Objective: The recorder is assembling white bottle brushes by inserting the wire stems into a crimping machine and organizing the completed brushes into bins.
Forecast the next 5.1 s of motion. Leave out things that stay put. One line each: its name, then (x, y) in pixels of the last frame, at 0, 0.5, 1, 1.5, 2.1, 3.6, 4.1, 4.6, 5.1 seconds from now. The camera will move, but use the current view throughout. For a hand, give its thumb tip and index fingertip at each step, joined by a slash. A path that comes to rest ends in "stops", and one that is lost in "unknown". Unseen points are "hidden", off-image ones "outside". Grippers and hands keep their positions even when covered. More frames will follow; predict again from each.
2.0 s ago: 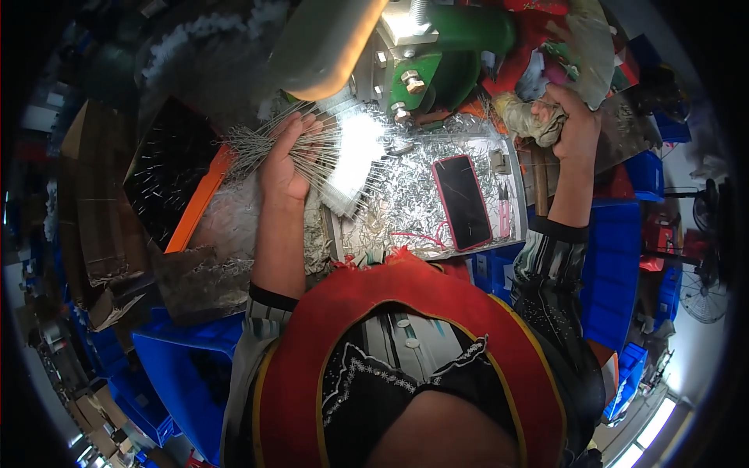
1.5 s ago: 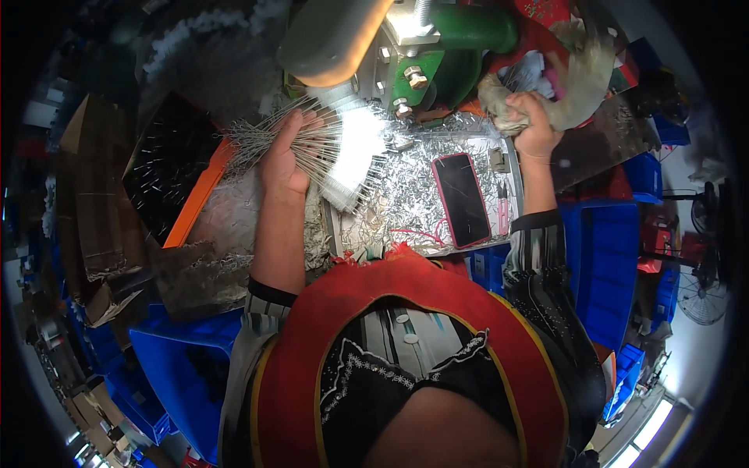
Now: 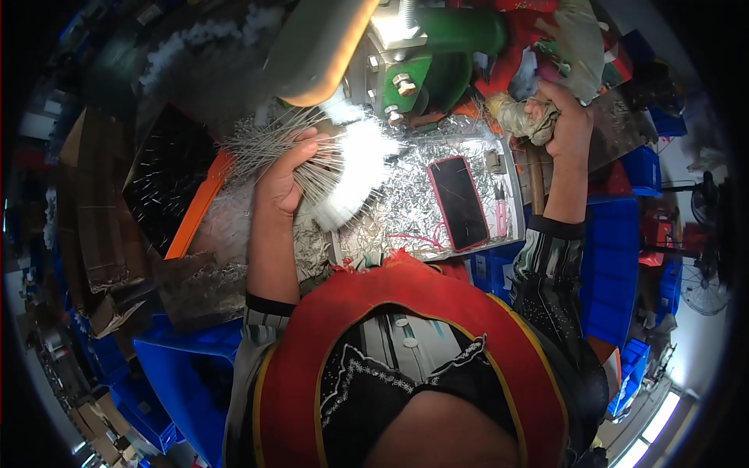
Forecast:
left hand: (310, 145)/(313, 131) (297, 137)/(295, 123) (298, 132)/(298, 120) (297, 133)/(295, 120) (300, 130)/(300, 119) (300, 133)/(302, 121) (296, 137)/(300, 125) (297, 134)/(301, 122) (292, 138)/(297, 129)
right hand: (546, 83)/(542, 83) (543, 89)/(542, 87) (552, 80)/(549, 85) (541, 92)/(537, 92) (527, 100)/(525, 98) (537, 95)/(534, 93) (553, 81)/(549, 82) (537, 94)/(536, 94) (553, 81)/(549, 89)

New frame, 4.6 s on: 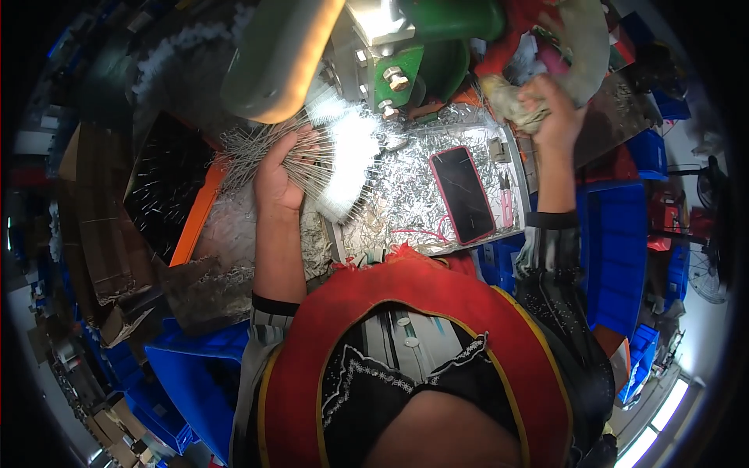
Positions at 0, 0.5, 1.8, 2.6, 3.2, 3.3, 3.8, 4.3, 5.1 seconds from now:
bunch of white wire-stem bottle brushes: (318, 157) (317, 157) (318, 154) (314, 153) (309, 156) (308, 156) (315, 157) (315, 149) (334, 138)
cloth-wrapped red press handwheel: (562, 75) (559, 60) (560, 59) (562, 69) (561, 60) (559, 56) (562, 77) (564, 57) (566, 56)
left hand: (290, 135)/(294, 123) (286, 140)/(291, 130) (293, 136)/(288, 117) (285, 136)/(281, 116) (277, 141)/(272, 124) (276, 141)/(271, 124) (288, 133)/(289, 117) (288, 128)/(283, 114) (320, 116)/(328, 113)
right hand: (535, 79)/(534, 80) (551, 65)/(547, 73) (553, 64)/(547, 73) (535, 78)/(534, 79) (550, 67)/(548, 71) (551, 65)/(548, 69) (519, 85)/(515, 95) (554, 68)/(550, 70) (533, 74)/(524, 77)

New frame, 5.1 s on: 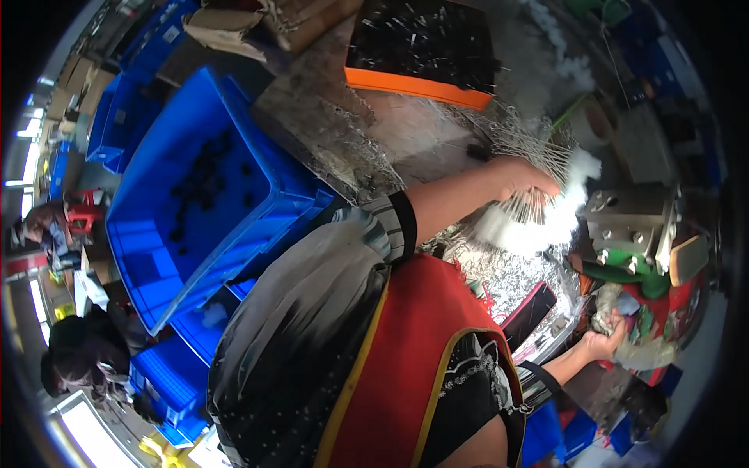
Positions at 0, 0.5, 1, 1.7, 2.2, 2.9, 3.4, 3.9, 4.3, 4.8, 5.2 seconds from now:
bunch of white wire-stem bottle brushes: (541, 201) (544, 191) (547, 183) (527, 188) (517, 186) (518, 186) (517, 181) (516, 184) (520, 188) (526, 190) (529, 192)
left hand: (558, 186)/(557, 188) (560, 189)/(556, 190) (566, 195)/(562, 193) (537, 175)/(539, 174) (532, 163)/(533, 166) (537, 163)/(538, 166) (531, 157)/(531, 160) (528, 154)/(529, 158) (536, 166)/(538, 170) (547, 172)/(548, 173) (551, 171)/(552, 173)
right hand: (621, 323)/(617, 317) (628, 320)/(622, 316) (632, 312)/(628, 305) (618, 321)/(613, 321) (635, 336)/(634, 333) (636, 336)/(630, 336) (636, 335)/(629, 335) (634, 336)/(630, 335) (619, 322)/(613, 322) (629, 331)/(627, 330) (629, 332)/(627, 332)

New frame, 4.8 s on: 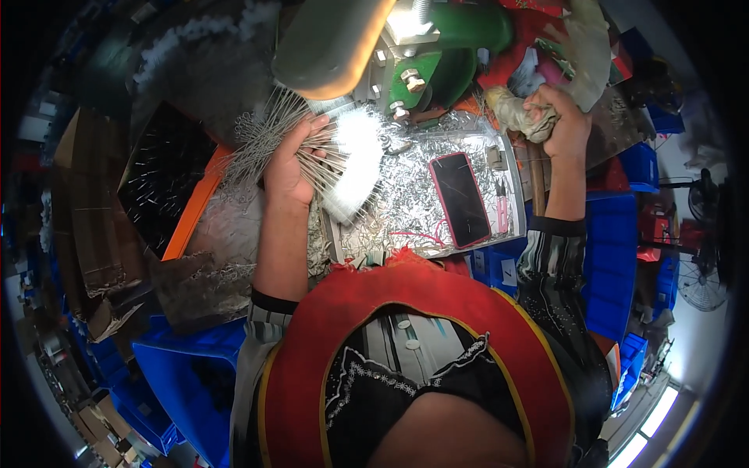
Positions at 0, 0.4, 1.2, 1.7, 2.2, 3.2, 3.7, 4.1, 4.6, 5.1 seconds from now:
left hand: (306, 123)/(314, 116) (308, 117)/(317, 111) (295, 116)/(303, 111) (300, 118)/(307, 114) (300, 129)/(304, 120) (302, 124)/(305, 115) (298, 120)/(302, 116) (283, 123)/(293, 125) (284, 122)/(294, 124) (308, 126)/(307, 113)

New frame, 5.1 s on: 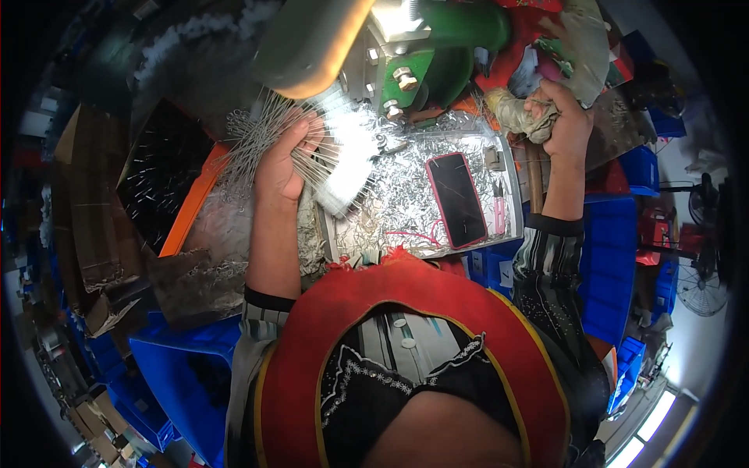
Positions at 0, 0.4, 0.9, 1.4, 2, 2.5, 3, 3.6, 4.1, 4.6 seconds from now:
left hand: (305, 124)/(305, 111) (304, 121)/(303, 110) (308, 116)/(306, 104) (307, 113)/(305, 102) (289, 128)/(299, 125) (288, 127)/(299, 127) (288, 127)/(298, 127) (295, 118)/(308, 119) (296, 112)/(310, 113) (299, 111)/(311, 113)
right hand: (547, 84)/(544, 83) (549, 83)/(545, 89) (544, 87)/(540, 88) (539, 89)/(536, 89) (535, 91)/(533, 92) (543, 91)/(540, 89) (549, 85)/(548, 88) (547, 83)/(544, 92) (554, 77)/(551, 82) (525, 97)/(524, 95)

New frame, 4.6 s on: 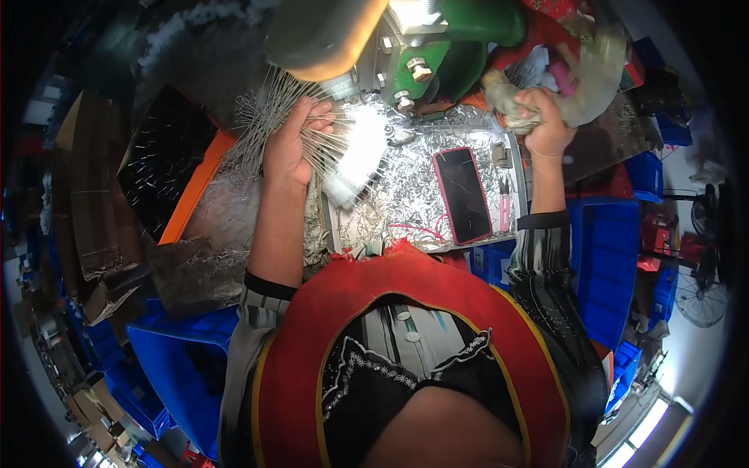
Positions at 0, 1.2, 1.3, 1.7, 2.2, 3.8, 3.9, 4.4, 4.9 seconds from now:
cloth-wrapped red press handwheel: (576, 91) (574, 74) (574, 79) (573, 71) (571, 71) (575, 80) (574, 78) (572, 78) (572, 72)
left hand: (304, 101)/(316, 103) (299, 113)/(302, 108) (300, 112)/(303, 108) (288, 114)/(295, 112) (285, 114)/(293, 110) (283, 127)/(289, 115) (281, 126)/(287, 113) (304, 118)/(307, 112) (300, 117)/(303, 114)
right hand: (534, 95)/(532, 93) (557, 87)/(553, 83) (549, 90)/(546, 88) (559, 78)/(556, 82) (560, 80)/(557, 83) (555, 84)/(554, 84) (552, 85)/(552, 83) (554, 82)/(552, 85) (558, 78)/(555, 84)

